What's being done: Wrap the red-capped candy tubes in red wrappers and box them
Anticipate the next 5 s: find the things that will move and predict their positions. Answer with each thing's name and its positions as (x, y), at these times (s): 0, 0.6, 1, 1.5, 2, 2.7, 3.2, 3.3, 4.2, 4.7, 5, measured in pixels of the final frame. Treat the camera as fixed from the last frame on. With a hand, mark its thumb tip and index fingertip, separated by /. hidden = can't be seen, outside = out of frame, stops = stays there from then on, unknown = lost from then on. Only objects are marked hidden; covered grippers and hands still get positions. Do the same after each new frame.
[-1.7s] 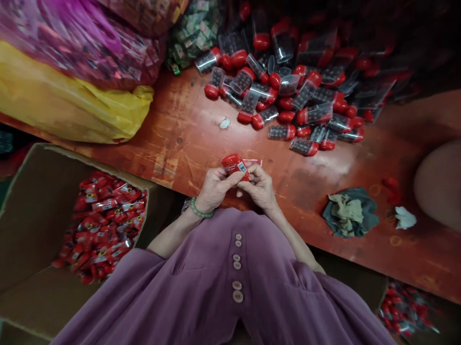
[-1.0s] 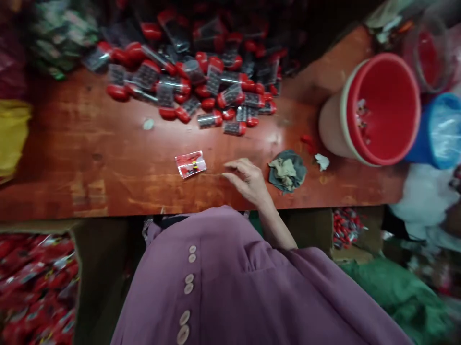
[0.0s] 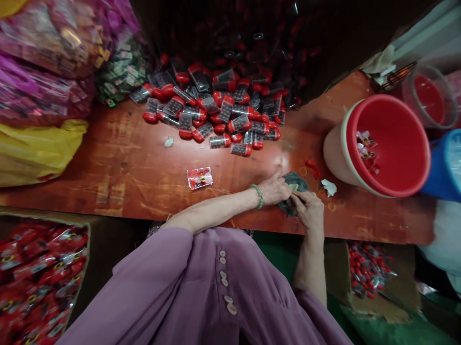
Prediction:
red-capped candy tube: (241, 149) (237, 151) (248, 156) (254, 154) (253, 159) (225, 169) (209, 176) (208, 178) (211, 178) (207, 177) (206, 174)
red printed wrapper sleeve: (200, 178) (200, 178) (200, 178) (200, 178) (202, 175) (193, 177) (187, 182) (187, 185) (191, 188) (187, 187) (184, 185)
left hand: (287, 190)/(283, 193) (204, 187)/(206, 171) (200, 183)/(203, 178) (195, 181)/(201, 182) (199, 177)/(200, 181) (192, 176)/(189, 188) (188, 182)/(195, 191) (193, 188)/(198, 191) (203, 192)/(199, 196) (196, 189)/(197, 196) (195, 190)/(192, 189)
right hand: (291, 193)/(288, 195) (230, 151)/(238, 144) (230, 165)/(239, 163) (240, 165)/(247, 164) (253, 163)/(252, 155) (206, 175)/(215, 169) (187, 181)/(194, 182) (187, 184)/(197, 186) (191, 184)/(193, 182) (188, 184)/(189, 178) (193, 186)/(194, 170)

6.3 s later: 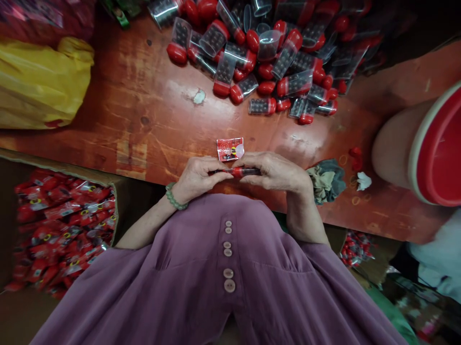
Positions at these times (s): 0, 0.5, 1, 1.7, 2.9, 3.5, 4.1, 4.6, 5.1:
red-capped candy tube: (246, 172) (247, 174) (246, 172) (244, 149) (228, 133) (222, 131) (212, 125) (202, 125) (195, 133)
red printed wrapper sleeve: (223, 172) (224, 175) (226, 175) (220, 136) (208, 102) (205, 97) (200, 103) (186, 105) (172, 107)
left hand: (233, 175)/(232, 175) (233, 176)/(233, 178) (235, 176)/(235, 179) (235, 148)/(234, 155) (223, 118)/(225, 121) (218, 115)/(214, 116) (218, 116)/(224, 115) (204, 114)/(214, 115) (190, 116)/(204, 120)
right hand: (240, 180)/(227, 172) (243, 187)/(229, 176) (240, 184)/(228, 173) (231, 153)/(231, 142) (225, 143)/(225, 127) (220, 144)/(219, 121) (215, 142)/(213, 128) (208, 143)/(206, 125) (199, 150)/(201, 135)

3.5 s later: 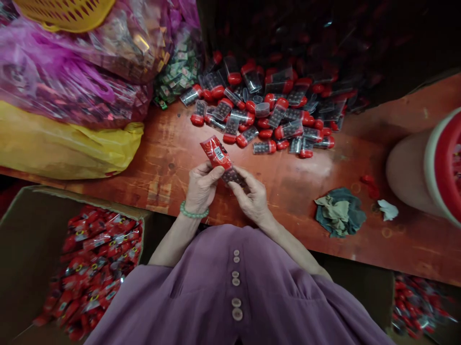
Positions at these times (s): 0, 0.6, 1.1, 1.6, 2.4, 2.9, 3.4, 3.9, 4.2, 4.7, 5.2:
red-capped candy tube: (230, 173) (222, 171) (215, 172) (209, 178) (207, 188) (185, 203) hidden hidden hidden hidden hidden
red printed wrapper sleeve: (216, 153) (213, 156) (203, 159) (193, 162) (205, 186) (185, 203) hidden hidden hidden hidden hidden
red-capped candy tube: (264, 148) (264, 148) (264, 148) (264, 148) (264, 148) (264, 148) (264, 148) (264, 148) (264, 148) (263, 149) (285, 175)
left hand: (226, 166)/(223, 163) (226, 166)/(231, 162) (215, 168)/(224, 164) (206, 169)/(216, 167) (208, 190)/(223, 186) (188, 205)/(200, 195) unknown
right hand: (229, 183)/(228, 166) (225, 183)/(224, 171) (220, 184)/(218, 170) (212, 190)/(214, 177) (209, 202)/(223, 192) (201, 214)/(210, 212) (242, 195)/(242, 183) (245, 191)/(240, 187) (252, 183)/(246, 179) (266, 157)/(255, 146) (281, 181)/(283, 167)

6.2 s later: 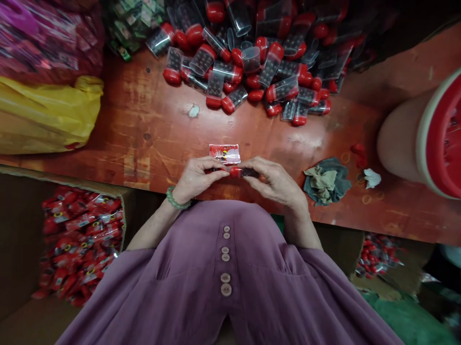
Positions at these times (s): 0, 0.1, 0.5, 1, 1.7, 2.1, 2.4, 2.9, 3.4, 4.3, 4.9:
red-capped candy tube: (244, 172) (244, 175) (242, 177) (239, 173) (240, 174) (239, 162) (231, 160) (217, 153) (214, 151) (207, 148) (195, 143)
red printed wrapper sleeve: (220, 171) (220, 172) (224, 177) (221, 173) (223, 176) (216, 158) (212, 148) (194, 138) (189, 138) (186, 130) (193, 140)
left hand: (230, 174)/(229, 171) (230, 174)/(230, 171) (230, 175)/(231, 175) (227, 174)/(229, 173) (229, 176)/(230, 177) (223, 162)/(226, 164) (222, 154)/(223, 163) (205, 145)/(207, 150) (204, 144)/(202, 143) (199, 135)/(206, 140) (200, 144)/(205, 151)
right hand: (246, 178)/(234, 170) (246, 179)/(233, 171) (242, 181)/(224, 170) (239, 179)/(224, 166) (238, 177)/(224, 171) (234, 165)/(228, 153) (227, 163)/(223, 148) (219, 162)/(215, 144) (214, 161)/(209, 145) (203, 158)/(204, 147) (196, 154)/(209, 143)

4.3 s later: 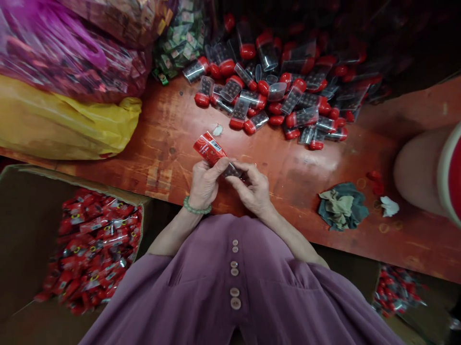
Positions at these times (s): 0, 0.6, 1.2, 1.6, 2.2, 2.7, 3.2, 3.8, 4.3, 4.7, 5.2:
red-capped candy tube: (232, 169) (222, 163) (198, 183) hidden hidden hidden hidden hidden hidden hidden hidden
red printed wrapper sleeve: (211, 149) (216, 158) (198, 183) hidden hidden hidden hidden hidden hidden hidden hidden
red-capped candy tube: (240, 113) (240, 113) (240, 113) (240, 113) (240, 113) (237, 117) (248, 145) (271, 173) (260, 186) (256, 189) (254, 179)
red printed wrapper sleeve: (243, 172) (243, 172) (243, 172) (243, 172) (243, 172) (243, 172) (242, 173) (241, 175) (238, 185) (238, 189) (236, 179)
left hand: (230, 158)/(231, 161) (228, 166)/(230, 171) (208, 193)/(212, 187) (142, 243)/(143, 235) (234, 181)/(245, 174) (235, 177)/(238, 178) (235, 172)/(238, 177) (247, 181)/(248, 178) (245, 190)/(248, 188) (245, 191)/(247, 192) (234, 183)/(239, 175)
right hand: (227, 177)/(229, 166) (222, 174)/(233, 163) (213, 203)/(219, 186) (246, 188)/(246, 169) (242, 185)/(237, 177) (234, 118)/(235, 98) (242, 145)/(247, 132) (269, 178)/(277, 170) (257, 190)/(247, 183) (252, 191)/(239, 187) (252, 180)/(245, 174)

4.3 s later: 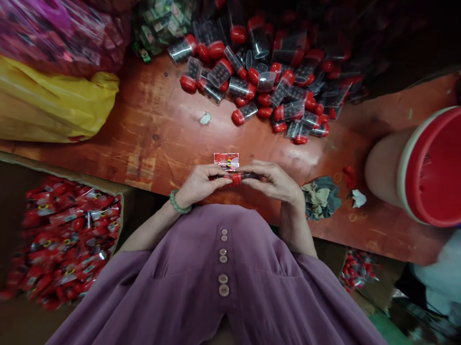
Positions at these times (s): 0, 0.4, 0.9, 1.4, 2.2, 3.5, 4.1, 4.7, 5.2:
red-capped candy tube: (246, 176) (242, 179) (240, 169) (228, 167) (224, 165) (219, 160) (215, 160) (208, 166) hidden
red printed wrapper sleeve: (224, 175) (224, 179) (222, 168) (212, 154) (207, 146) (214, 153) (212, 157) (207, 166) hidden
left hand: (231, 180)/(234, 178) (231, 181)/(233, 182) (219, 172)/(226, 165) (221, 161)/(222, 163) (221, 154)/(220, 157) (223, 160)/(226, 160) (220, 161)/(223, 162) (215, 172)/(220, 171) unknown
right hand: (242, 180)/(233, 173) (238, 181)/(224, 177) (238, 170)/(232, 164) (227, 175)/(224, 157) (222, 175)/(219, 151) (222, 179)/(225, 159) (215, 176)/(218, 153) (209, 186)/(211, 167) (229, 174)/(227, 159)

